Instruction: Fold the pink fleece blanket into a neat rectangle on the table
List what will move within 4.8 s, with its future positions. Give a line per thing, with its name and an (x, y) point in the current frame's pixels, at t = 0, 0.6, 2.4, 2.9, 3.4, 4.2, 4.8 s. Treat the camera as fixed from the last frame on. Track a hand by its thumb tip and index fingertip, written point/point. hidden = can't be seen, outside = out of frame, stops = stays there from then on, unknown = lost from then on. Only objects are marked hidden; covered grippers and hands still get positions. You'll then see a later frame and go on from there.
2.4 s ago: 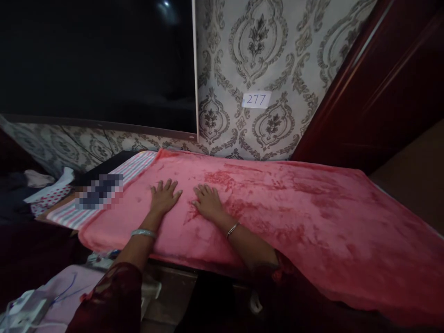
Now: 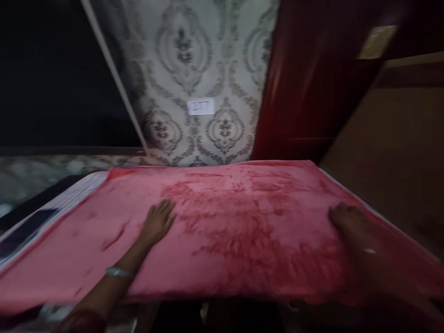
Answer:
pink fleece blanket: (212, 222) (212, 222) (181, 227) (181, 227) (164, 233) (186, 232) (217, 228)
left hand: (173, 214)/(175, 203) (135, 215)/(136, 206) (62, 203)/(70, 196) (61, 201)/(66, 200) (32, 191)/(40, 188) (19, 183)/(23, 180) outside

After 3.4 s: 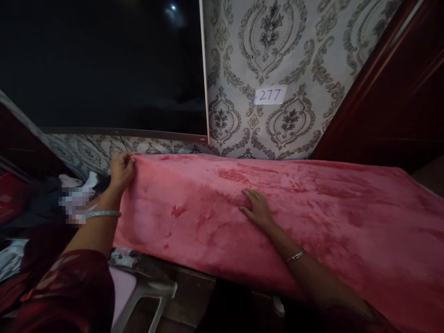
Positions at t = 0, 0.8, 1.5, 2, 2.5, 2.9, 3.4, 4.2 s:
pink fleece blanket: (260, 215) (265, 219) (318, 221) (410, 241) (301, 229) (296, 218) (297, 224) (299, 233)
left hand: (133, 161)/(137, 158) (130, 152)/(133, 151) (112, 112)/(110, 110) (105, 72)/(106, 69) (182, 162)/(178, 160) (184, 166)/(182, 167) (169, 203)/(166, 206) (162, 224)/(154, 226)
right hand: (240, 206)/(241, 191) (251, 195)/(249, 197) (319, 149)/(315, 149) unknown

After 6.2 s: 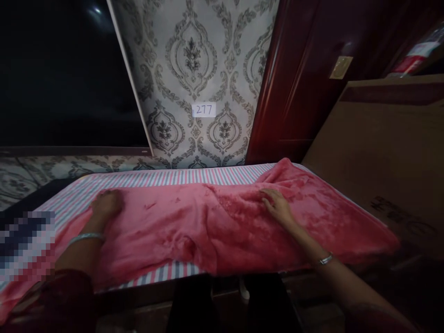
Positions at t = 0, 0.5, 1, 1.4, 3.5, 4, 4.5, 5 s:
pink fleece blanket: (225, 227) (225, 226) (224, 216) (214, 217) (201, 207) (206, 207) (193, 204) (189, 210)
right hand: (264, 198)/(258, 192) (234, 195)/(236, 191) (219, 170)/(218, 170) (239, 199)/(236, 193) (339, 197)/(341, 193) (334, 175)/(329, 179) (238, 202)/(231, 204) (251, 238)/(251, 233)

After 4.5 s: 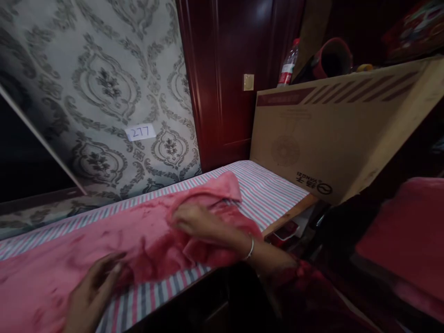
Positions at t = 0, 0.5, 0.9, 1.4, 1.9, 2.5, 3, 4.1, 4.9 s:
pink fleece blanket: (125, 245) (124, 253) (126, 246) (125, 246) (128, 246) (129, 250) (125, 260) (129, 261) (129, 260)
left hand: (119, 266)/(122, 259) (208, 217)/(213, 213) (226, 207)/(226, 203) (224, 200)/(227, 201) (225, 196)/(223, 201) (222, 219)/(223, 217) (175, 248)/(175, 247) (158, 240)/(158, 225) (167, 229)/(172, 216)
right hand: (177, 224)/(170, 229) (203, 254)/(204, 247) (245, 222)/(237, 214) (236, 214)/(231, 204) (243, 210)/(239, 207) (244, 204)/(240, 198) (254, 190)/(253, 186) (262, 200)/(261, 196) (269, 203)/(271, 201)

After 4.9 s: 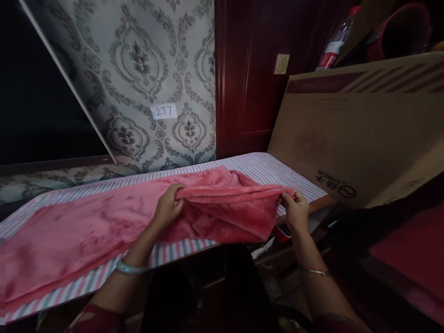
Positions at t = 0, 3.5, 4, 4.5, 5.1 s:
pink fleece blanket: (149, 217) (159, 209) (169, 202) (181, 195) (182, 195)
right hand: (282, 192)/(284, 192) (272, 162)/(273, 165) unknown

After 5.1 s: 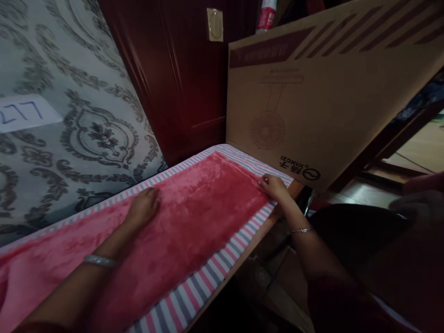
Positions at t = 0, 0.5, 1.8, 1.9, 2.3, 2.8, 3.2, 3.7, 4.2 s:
pink fleece blanket: (104, 268) (124, 248) (65, 275) (64, 284) (89, 259) (86, 263) (86, 261) (140, 243) (196, 215)
left hand: (159, 199)/(161, 195) (148, 193)/(143, 199) unknown
right hand: (260, 183)/(260, 182) (255, 165)/(257, 171) (251, 170)/(251, 170) (252, 174)/(252, 174) (257, 181)/(257, 182) (252, 185)/(255, 184) (265, 158)/(266, 156) (275, 176)/(276, 175) (275, 178)/(276, 175)

